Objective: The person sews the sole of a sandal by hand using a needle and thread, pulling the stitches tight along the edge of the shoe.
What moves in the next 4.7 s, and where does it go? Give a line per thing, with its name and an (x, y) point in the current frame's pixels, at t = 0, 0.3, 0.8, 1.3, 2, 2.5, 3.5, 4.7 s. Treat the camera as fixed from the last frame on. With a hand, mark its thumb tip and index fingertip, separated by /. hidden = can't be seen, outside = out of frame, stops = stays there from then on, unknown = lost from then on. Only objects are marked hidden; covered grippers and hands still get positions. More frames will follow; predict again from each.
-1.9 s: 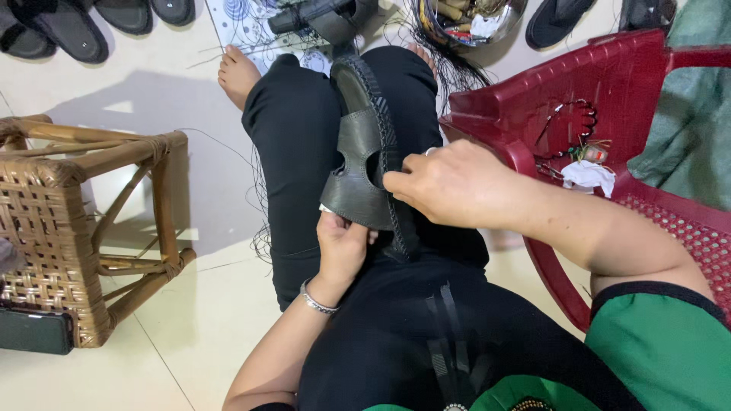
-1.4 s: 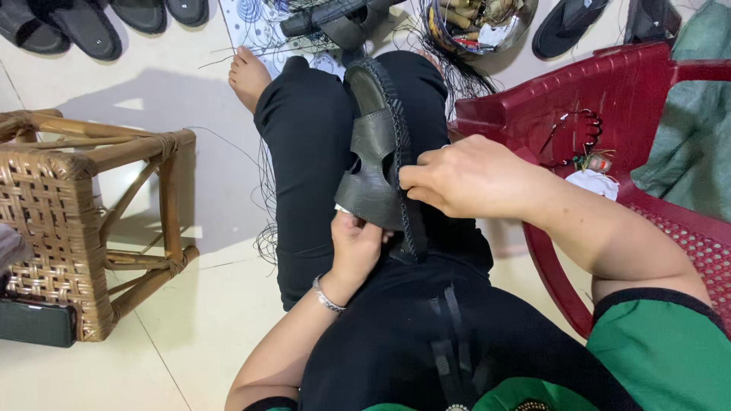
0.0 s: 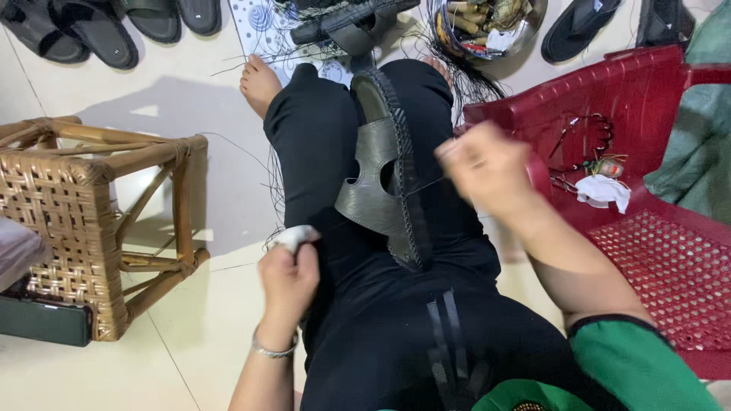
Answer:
dark sandal with partly stitched sole: (385, 171) (385, 171) (385, 171) (385, 171) (385, 171) (385, 171) (390, 156) (393, 155)
wooden-handled sewing awl: hidden hidden hidden (461, 183) (518, 154) (502, 167) (460, 181) (435, 180)
black stitching thread: (425, 185) (449, 189) (439, 190) (426, 192) (443, 176) (313, 212) (327, 202) (392, 181)
left hand: (300, 240)/(309, 241) (221, 245)/(218, 236) (386, 292)/(376, 298) (372, 260)/(341, 280) (324, 228)/(305, 179) (202, 195)/(176, 194) (417, 216)/(418, 211) (387, 185)/(387, 171)
right hand: (454, 150)/(463, 153) (730, 110)/outside (438, 188)/(435, 169) (443, 176)/(436, 205) (481, 146)/(479, 182) (489, 171)/(476, 147) (465, 189)/(435, 181) (426, 188)/(421, 158)

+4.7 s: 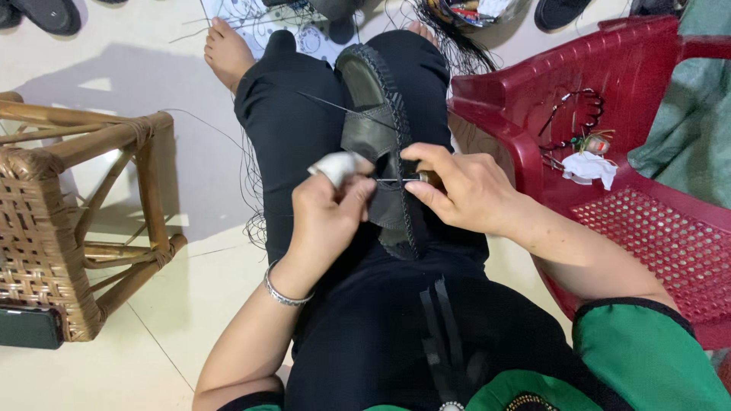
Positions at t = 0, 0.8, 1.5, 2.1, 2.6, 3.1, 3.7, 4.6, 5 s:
wooden-handled sewing awl: (423, 178) (508, 175) (459, 185) (465, 192) (459, 213) (455, 213) (460, 221) hidden hidden
black stitching thread: (377, 180) (436, 177) (424, 176) (430, 195) (428, 202) (424, 203) (426, 209) (428, 202) (256, 183)
left hand: (372, 184)/(371, 169) (375, 191)/(376, 160) (401, 195)/(391, 199) (397, 196)/(395, 204) (399, 204)/(393, 202) (403, 203)/(397, 197) (413, 202)/(401, 196) (316, 247)/(299, 257) (116, 166)/(169, 135)
right hand: (413, 186)/(408, 155) (494, 191)/(471, 153) (433, 186)/(432, 177) (453, 190)/(445, 204) (445, 205)/(436, 215) (438, 208)/(425, 216) (436, 212)/(426, 221) outside (431, 211)/(424, 196)

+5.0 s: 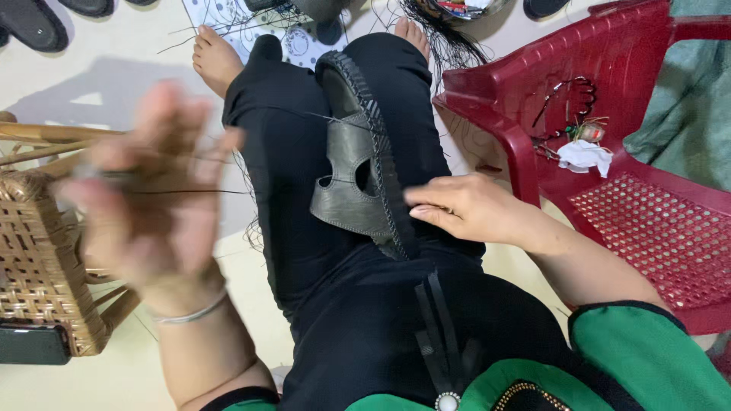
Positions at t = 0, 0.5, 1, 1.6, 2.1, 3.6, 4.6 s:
dark sandal with partly stitched sole: (361, 158) (361, 158) (354, 157) (383, 165) (380, 159) (356, 178) (353, 175)
wooden-handled sewing awl: hidden (450, 143) (416, 225) (470, 194) (458, 209) (524, 118) (431, 182)
black stitching thread: (234, 192) (262, 175) (281, 193) (286, 188) (291, 184) (254, 197) (289, 197)
left hand: (84, 187)/(135, 152) (106, 131)/(146, 145) (160, 191)/(162, 187) (177, 200)/(184, 192) (241, 200)/(234, 188) (162, 189)/(155, 177) (386, 240)/(386, 226)
right hand: (418, 208)/(410, 193) (435, 120)/(431, 152) (388, 237)/(398, 151) (440, 211)/(418, 163) (431, 224)/(428, 153) (476, 122)/(491, 81) (438, 194)/(401, 187)

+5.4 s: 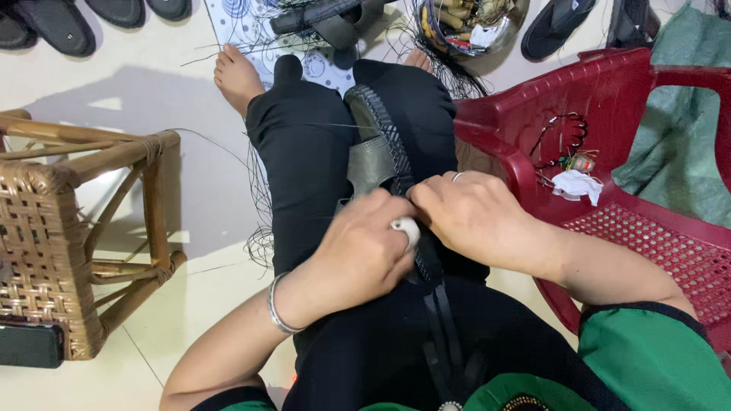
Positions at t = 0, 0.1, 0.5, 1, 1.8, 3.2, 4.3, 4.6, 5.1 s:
dark sandal with partly stitched sole: (383, 177) (380, 177) (386, 181) (388, 175) (393, 157) stops
wooden-handled sewing awl: (432, 198) (430, 198) (421, 199) (488, 187) (466, 186) (466, 206) (462, 121) (459, 100) (452, 107)
black stitching thread: (355, 201) (360, 201) (380, 200) (427, 197) (418, 191) (408, 210) hidden hidden (325, 143)
dark sandal with fully stitched sole: (170, 7) (170, 7) (170, 7) (170, 7) (170, 7) (170, 7) (170, 7) outside outside
left hand: (412, 241)/(398, 246) (421, 248)/(413, 251) (387, 212)/(382, 180) (399, 220)/(398, 164) (362, 200)/(363, 182) (423, 232)/(399, 203) (162, 16)/(171, 31) outside/(155, 1) (207, 31)/(172, 27)
right hand: (423, 207)/(420, 200) (425, 206)/(422, 199) (417, 205)/(413, 176) (464, 205)/(446, 191) (454, 157)/(449, 159) (424, 200)/(417, 213) (448, 96)/(436, 110) (444, 77)/(432, 94) (439, 72)/(424, 77)

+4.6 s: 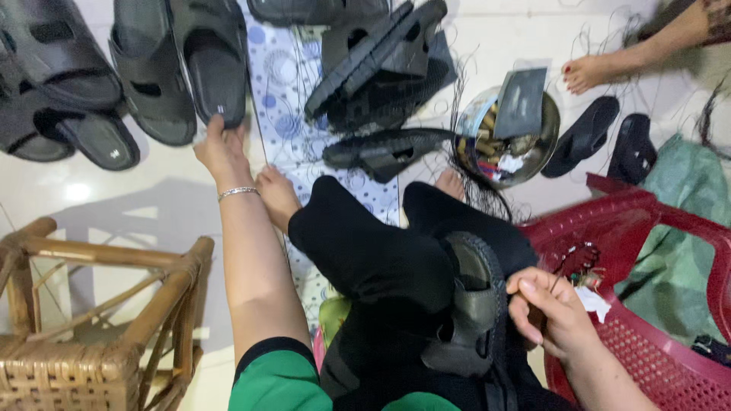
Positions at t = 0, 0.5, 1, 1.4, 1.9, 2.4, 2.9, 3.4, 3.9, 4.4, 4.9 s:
wooden-handled sewing awl: (539, 314) (533, 320) (540, 324) (684, 352) (606, 334) (531, 319) (524, 352) (520, 350) (515, 348) (523, 356) (520, 343)
dark sandal with fully stitched sole: (212, 55) (342, 116) (408, 163) (496, 252) (568, 211) (553, 210) (521, 261) (530, 269) (536, 271) (544, 261) (464, 98)
left hand: (224, 120)/(215, 126) (324, 259)/(286, 245) (387, 360)/(351, 337) (430, 357)/(419, 320) (625, 401)/(611, 367) (620, 343)/(632, 317) (600, 315)/(592, 279) (601, 306)/(588, 276) (611, 311)/(594, 280) (592, 263)/(592, 251) (472, 142)/(462, 122)
right hand: (524, 286)/(508, 294) (522, 286)/(504, 281) (544, 280)/(526, 269) (718, 323)/(686, 264) (647, 309)/(659, 291) (563, 292)/(572, 278) (545, 329)/(559, 318) (540, 328)/(559, 323) (537, 326)/(557, 322) (544, 331)/(565, 322) (530, 313)/(533, 295)

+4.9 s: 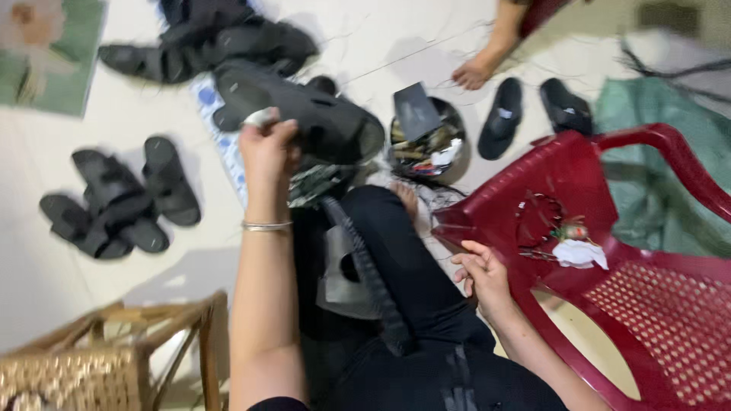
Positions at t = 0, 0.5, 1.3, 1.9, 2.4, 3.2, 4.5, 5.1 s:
dark sandal with partly stitched sole: (360, 274) (360, 274) (344, 272) (351, 279) (353, 276) (347, 269) (345, 273) (340, 277)
wooden-handled sewing awl: (472, 291) (459, 270) (382, 288) (432, 267) (400, 281) (364, 286) (408, 269) (397, 290)
black stitching thread: hidden (326, 282) (315, 298) (307, 311) hidden hidden (401, 282) (399, 304)
dark sandal with fully stitched sole: (303, 112) (242, 260) (141, 225) stops
left hand: (292, 127)/(281, 119) (221, 263)/(220, 266) (336, 286)/(329, 276) (281, 315)/(277, 317) (365, 319)/(331, 251) (365, 306)/(348, 282) (349, 296)/(340, 270) (326, 290)/(320, 274)
right hand: (465, 258)/(466, 242) (449, 253)/(446, 238) (358, 306)/(365, 246) (407, 276)/(405, 235) (407, 289)/(374, 282) (367, 288)/(370, 281) (425, 279)/(387, 252) (379, 295)/(390, 311)

